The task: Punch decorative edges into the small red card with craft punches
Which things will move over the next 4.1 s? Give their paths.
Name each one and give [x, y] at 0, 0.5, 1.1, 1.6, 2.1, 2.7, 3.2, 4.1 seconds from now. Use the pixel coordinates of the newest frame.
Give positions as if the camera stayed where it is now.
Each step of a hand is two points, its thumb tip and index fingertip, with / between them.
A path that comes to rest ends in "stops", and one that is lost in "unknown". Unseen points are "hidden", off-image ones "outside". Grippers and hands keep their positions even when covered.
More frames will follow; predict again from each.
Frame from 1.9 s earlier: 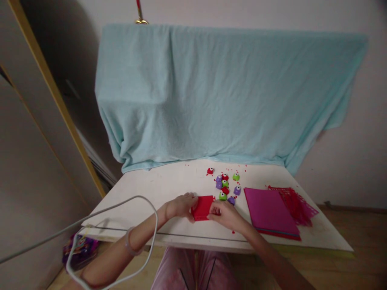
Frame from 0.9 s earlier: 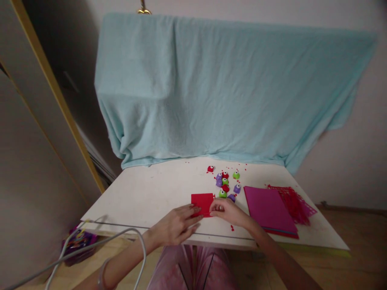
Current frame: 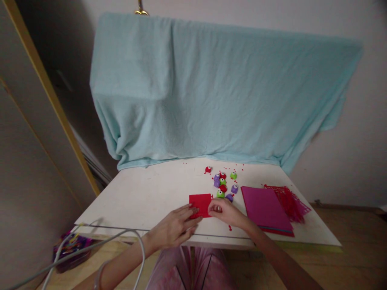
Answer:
left hand: [193, 230]/[204, 221] [192, 228]/[205, 218] [191, 226]/[203, 218] [183, 228]/[197, 221] [184, 230]/[195, 222] [197, 235]/[210, 223] [186, 232]/[201, 224] [196, 236]/[207, 219]
right hand: [211, 212]/[210, 213] [216, 226]/[204, 219] [225, 224]/[213, 219] [222, 224]/[213, 220] [220, 220]/[214, 221] [220, 220]/[213, 220] [220, 220]/[215, 221] [216, 221]/[208, 218]

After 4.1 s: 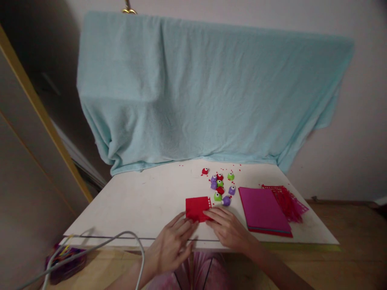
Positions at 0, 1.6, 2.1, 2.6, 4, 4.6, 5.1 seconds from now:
left hand: [192, 243]/[204, 225] [177, 238]/[193, 224] [182, 238]/[193, 227] [182, 235]/[194, 220] [177, 233]/[193, 223] [175, 230]/[189, 221] [189, 213]/[190, 207]

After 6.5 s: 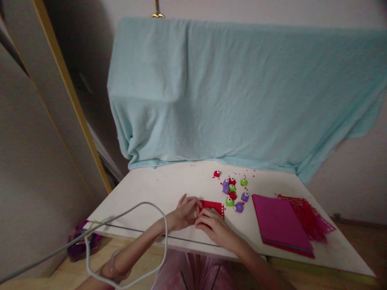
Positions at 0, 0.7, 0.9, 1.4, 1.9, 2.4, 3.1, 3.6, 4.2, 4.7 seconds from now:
perforated red paper strip: hidden hidden hidden [209, 231] [207, 230] [215, 237] [212, 236] [215, 239] [219, 239] [213, 236]
left hand: [197, 223]/[201, 211] [197, 224]/[201, 212] [198, 223]/[201, 213] [196, 222]/[204, 215] [202, 243]/[210, 228] [207, 248]/[213, 229] [205, 244]/[211, 228] [210, 249]/[214, 229] [210, 248]/[213, 229] [200, 247]/[213, 229]
right hand: [198, 226]/[196, 228] [203, 231]/[200, 227] [201, 229]/[201, 228] [213, 235]/[207, 229] [209, 229]/[208, 232] [217, 231]/[211, 228] [215, 230]/[215, 232] [215, 230]/[213, 231] [220, 234]/[217, 234] [217, 230]/[217, 232]

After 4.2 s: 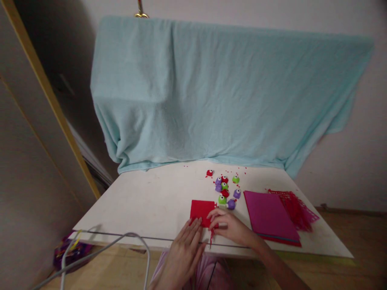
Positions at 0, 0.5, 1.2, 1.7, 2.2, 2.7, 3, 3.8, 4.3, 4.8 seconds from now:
perforated red paper strip: [212, 238] [205, 235] [213, 241] [246, 237] [300, 197] [297, 200] hidden hidden hidden hidden
left hand: [202, 247]/[206, 228] [194, 247]/[205, 227] [203, 248]/[213, 228] [204, 248]/[209, 227] [213, 258]/[219, 237] [209, 248]/[211, 229] [191, 228]/[200, 227] [198, 229]/[199, 230] stops
right hand: [212, 232]/[209, 232] [210, 228]/[210, 231] [218, 234]/[217, 236] [249, 231]/[245, 230] [302, 201]/[303, 198] [295, 200]/[299, 194] [226, 235]/[221, 213] [212, 232]/[209, 229] [210, 231]/[211, 232] [210, 226]/[213, 229]

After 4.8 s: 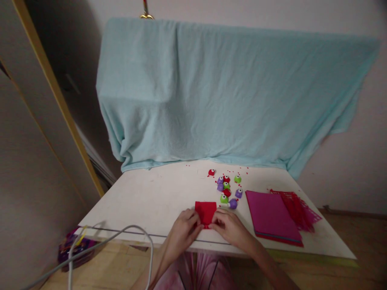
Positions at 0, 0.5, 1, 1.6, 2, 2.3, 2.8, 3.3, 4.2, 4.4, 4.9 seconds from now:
left hand: [202, 225]/[202, 228] [202, 225]/[201, 228] [202, 225]/[201, 226] [199, 223]/[200, 224] [200, 224]/[200, 224] [203, 224]/[201, 223] [203, 226]/[201, 224] [204, 226]/[201, 223] [194, 230]/[199, 225] stops
right hand: [212, 224]/[215, 227] [213, 225]/[216, 227] [214, 225]/[216, 228] [213, 225]/[216, 227] [213, 225]/[216, 227] [213, 225]/[216, 227] [213, 226]/[216, 227] [213, 225]/[216, 227] [212, 225]/[215, 226] [213, 227]/[209, 225] [215, 239]/[207, 236]

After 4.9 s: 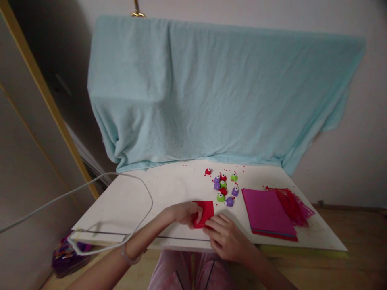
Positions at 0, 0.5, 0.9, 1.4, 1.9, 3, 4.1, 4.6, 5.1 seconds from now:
left hand: [192, 230]/[197, 225] [193, 230]/[197, 224] [198, 221]/[197, 222] [192, 224]/[202, 219] [191, 242]/[204, 230] [174, 242]/[197, 232] [179, 241]/[196, 235] [181, 238]/[194, 230] [193, 220]/[196, 211]
right hand: [212, 237]/[203, 234] [225, 237]/[216, 233] [229, 224]/[221, 218] [218, 232]/[209, 227] [217, 242]/[205, 230] [230, 238]/[217, 232] [225, 247]/[213, 237] [228, 227]/[218, 221] [202, 231]/[202, 230]

